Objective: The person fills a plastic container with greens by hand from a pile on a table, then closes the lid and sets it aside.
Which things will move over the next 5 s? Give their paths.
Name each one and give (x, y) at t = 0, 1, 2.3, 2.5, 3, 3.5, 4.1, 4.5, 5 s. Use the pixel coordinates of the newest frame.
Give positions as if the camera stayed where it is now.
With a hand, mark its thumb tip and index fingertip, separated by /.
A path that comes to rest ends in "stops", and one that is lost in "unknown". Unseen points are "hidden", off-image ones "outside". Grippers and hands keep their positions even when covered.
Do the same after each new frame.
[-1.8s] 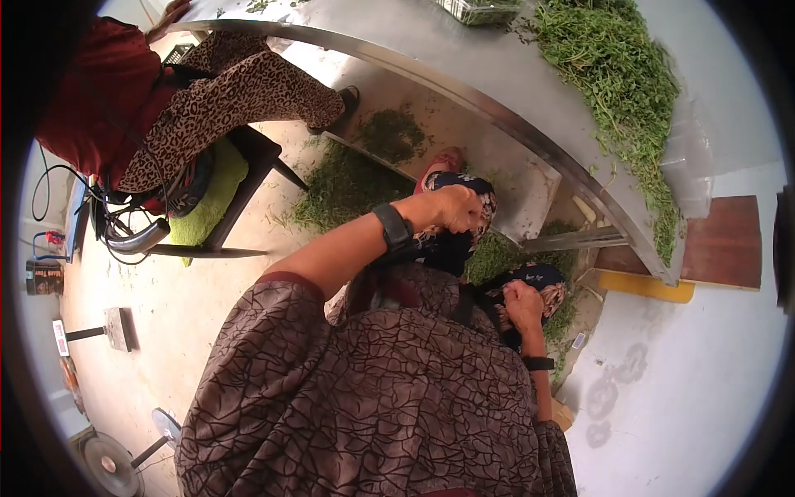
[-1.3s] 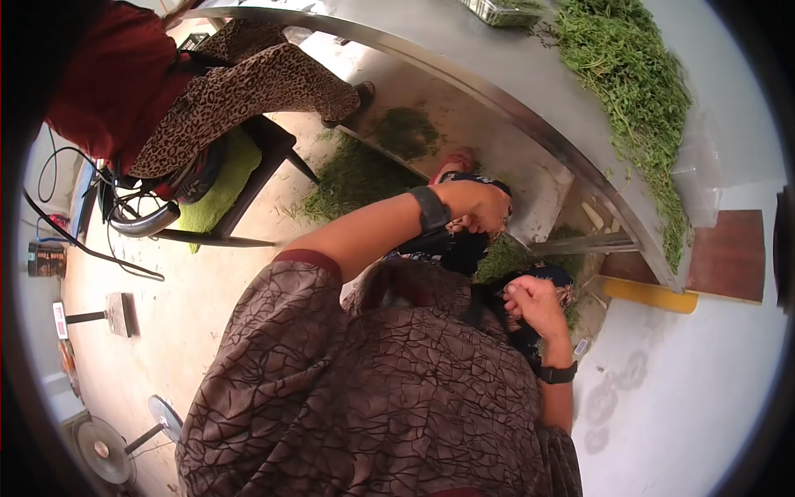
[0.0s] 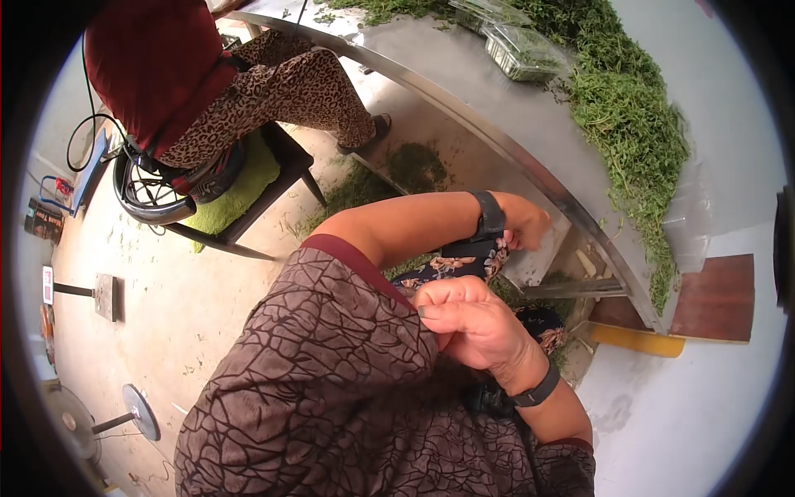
clear plastic clamshell container: hidden hidden (698, 215) (700, 214) (701, 208) (707, 215) (718, 210) (732, 166) (701, 155)
clear plastic clamshell container: hidden hidden hidden hidden hidden hidden (719, 212) (734, 170) (706, 161)
left hand: (536, 248)/(514, 250) (576, 310)/(583, 309) (672, 232)/(680, 233) (677, 229)/(682, 233) (679, 230)/(684, 231) (681, 228)/(684, 226) (703, 195)/(707, 190) (709, 166)/(708, 158) (657, 165)/(663, 158)
right hand: (427, 310)/(428, 329) (463, 387)/(449, 366) (577, 405)/(595, 409) (568, 386)/(577, 390) (546, 386)/(531, 378) (575, 407)/(582, 384) (631, 364)/(623, 328) (593, 330)/(560, 319) (666, 232)/(651, 209)

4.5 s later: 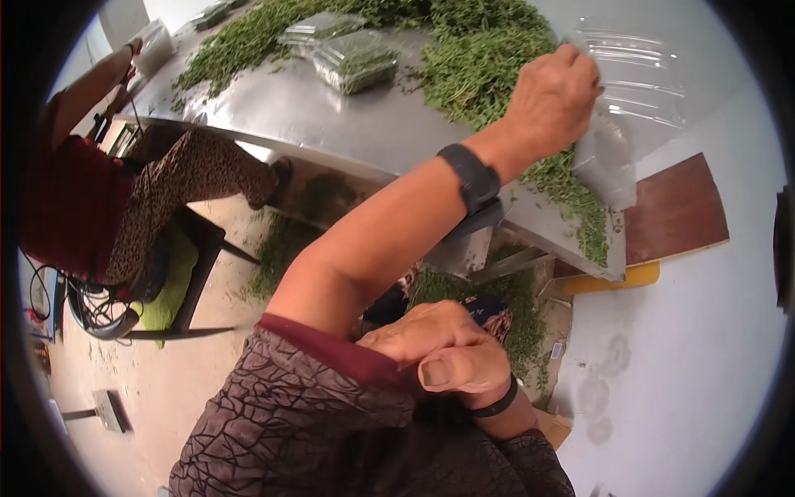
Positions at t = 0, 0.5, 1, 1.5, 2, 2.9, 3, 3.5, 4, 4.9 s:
clear plastic clamshell container: (627, 77) (575, 82) (571, 60) outside (495, 107) (491, 142) (490, 141) (490, 144) (488, 147) (442, 125)
clear plastic clamshell container: (627, 81) (575, 88) (589, 123) (650, 140) (609, 136) stops
closed plastic container of greens: (355, 61) (355, 61) (355, 61) (355, 61) (355, 61) (355, 61) (355, 61) (341, 56) (293, 52) (293, 52)
left hand: (596, 89)/(589, 81) (517, 120)/(517, 110) (493, 112)/(487, 101) (423, 39)/(410, 41) (428, 149)/(434, 140) (393, 111)/(405, 80) (382, 83)/(392, 54) (334, 79)/(350, 50) (325, 98)/(327, 63) (382, 167)/(348, 128)
right hand: (411, 376)/(363, 375) (546, 199)/(530, 172) (584, 153)/(566, 151) (655, 176)/(640, 175) (633, 161)/(613, 179) (520, 180)/(515, 190) (521, 179)/(516, 187) (520, 182)/(515, 188) (517, 184)/(510, 185) (451, 163)/(441, 170)

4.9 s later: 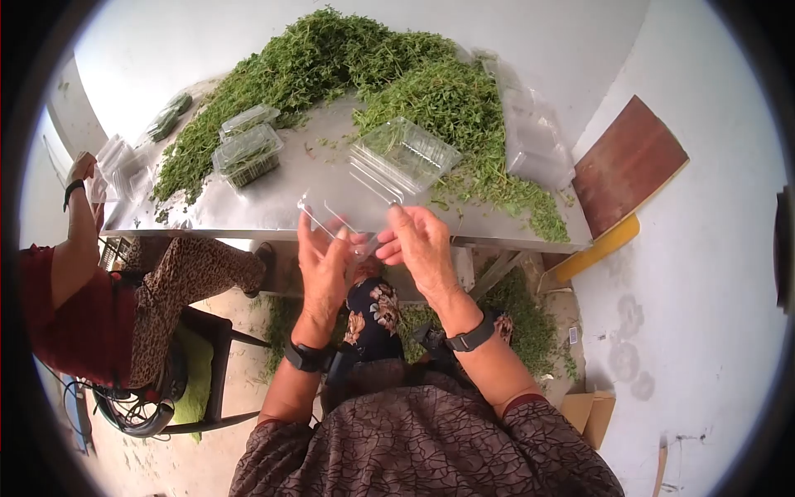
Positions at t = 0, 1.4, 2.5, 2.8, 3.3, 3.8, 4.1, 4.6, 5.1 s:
clear plastic clamshell container: (379, 180) (351, 173) (329, 166) (337, 167) (344, 169) (338, 170) stops
handful of greens: hidden hidden hidden hidden hidden (446, 108) (448, 85) (375, 154) (367, 166)
left hand: (343, 229)/(308, 205) (358, 216)/(368, 188) (357, 206)/(355, 179) (353, 209)/(360, 184) (351, 207)/(362, 182) (352, 207)/(364, 184) (353, 208)/(363, 184) (358, 207)/(361, 193) (360, 209)/(359, 200)
right hand: (393, 209)/(390, 216) (389, 211)/(390, 199) (421, 135)/(408, 119) (442, 109)/(429, 105) (445, 134)/(442, 93) (456, 104)/(451, 90) (455, 68)/(463, 49) (373, 117)/(385, 121) (375, 164)/(361, 146)

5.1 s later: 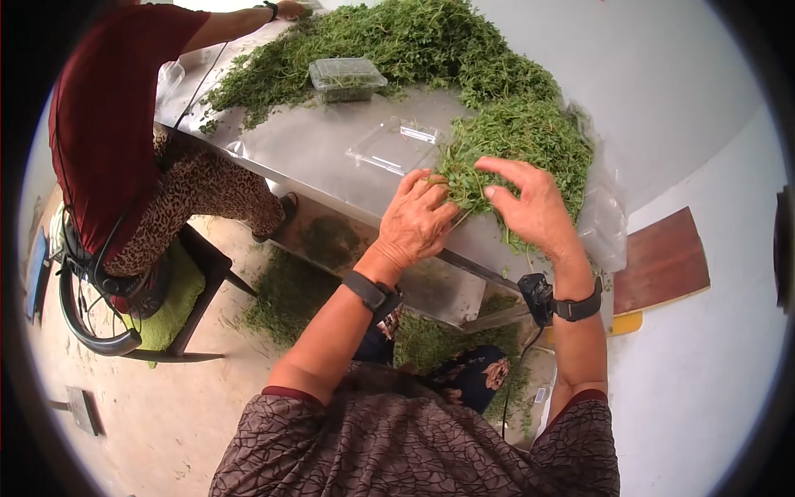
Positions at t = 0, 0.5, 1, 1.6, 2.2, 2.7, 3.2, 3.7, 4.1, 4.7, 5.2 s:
clear plastic clamshell container: (425, 162) (434, 169) (439, 174) (442, 175) (455, 171) (441, 178) (461, 185) (461, 185) (461, 185) (456, 182) (454, 178)
left hand: (444, 219)/(450, 211) (445, 215)/(463, 191) (455, 227)/(461, 206) (463, 233)/(456, 214) (478, 243)/(470, 195) (474, 244)/(462, 211) (455, 217)/(456, 185) (452, 195)/(455, 187) (417, 172)/(426, 148) (413, 174)/(415, 155) (409, 175)/(406, 155)
right hand: (492, 189)/(485, 164) (479, 221)/(472, 211) (492, 217)/(493, 194) (493, 212)/(490, 206) (481, 209)/(485, 212) (496, 205)/(489, 194) (515, 237)/(520, 218) (499, 241)/(505, 229) (498, 244)/(504, 231) (496, 245)/(501, 231) (558, 177)/(577, 161)

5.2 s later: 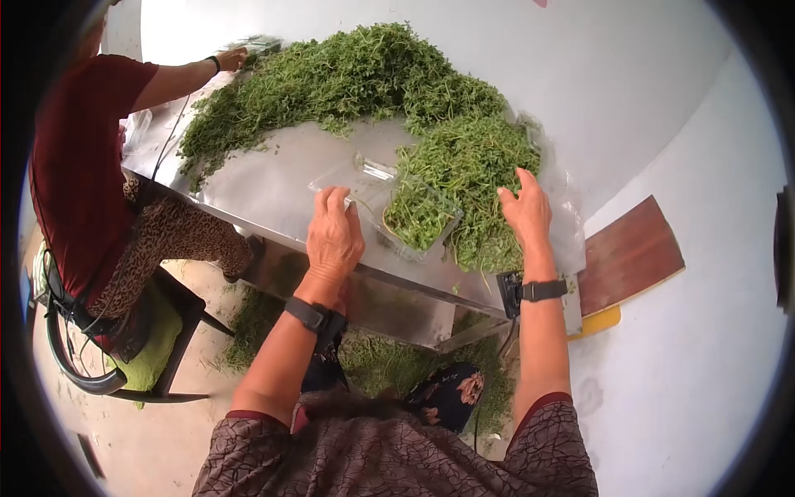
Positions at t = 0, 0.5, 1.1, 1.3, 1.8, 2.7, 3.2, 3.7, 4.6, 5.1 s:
right hand: (501, 190)/(520, 171) (482, 166)/(496, 149) (520, 153)/(522, 158) (490, 169)/(512, 151) (495, 185)/(501, 182) (468, 160)/(480, 158) (485, 209)/(503, 187) (498, 205)/(496, 208) (460, 190)/(464, 166) (467, 239)/(479, 212)

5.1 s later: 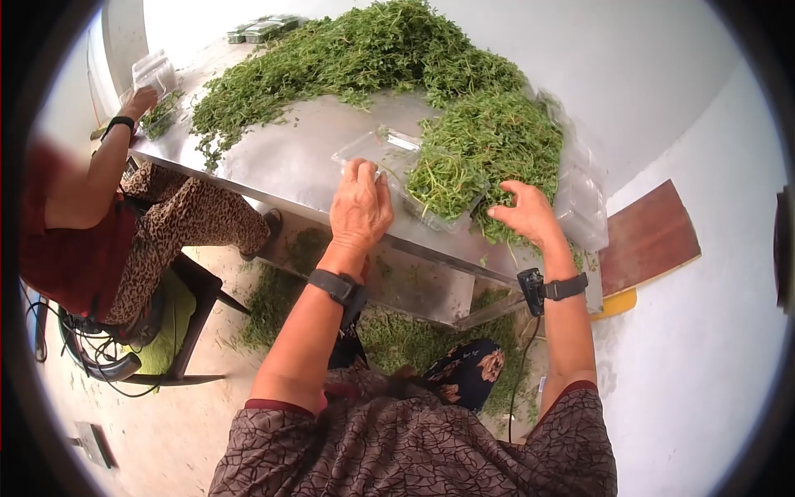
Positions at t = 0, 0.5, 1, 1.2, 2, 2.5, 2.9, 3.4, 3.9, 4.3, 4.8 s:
left hand: (380, 177)/(374, 168) (381, 179)/(374, 169) (379, 176)/(373, 166) (380, 181)/(373, 163) (407, 215)/(438, 188) (436, 209)/(448, 186) (452, 201)/(439, 188) (446, 202)/(458, 175) (429, 212)/(441, 185) (375, 215)/(380, 188) (355, 210)/(357, 194)
right hand: (493, 212)/(504, 185) (531, 183)/(530, 179) (499, 173)/(505, 159) (489, 209)/(493, 196) (484, 231)/(485, 228) (485, 231)/(484, 228) (484, 232)/(483, 229) (483, 232)/(482, 230) (482, 232)/(481, 230) (489, 219)/(485, 215) (459, 200)/(455, 208)

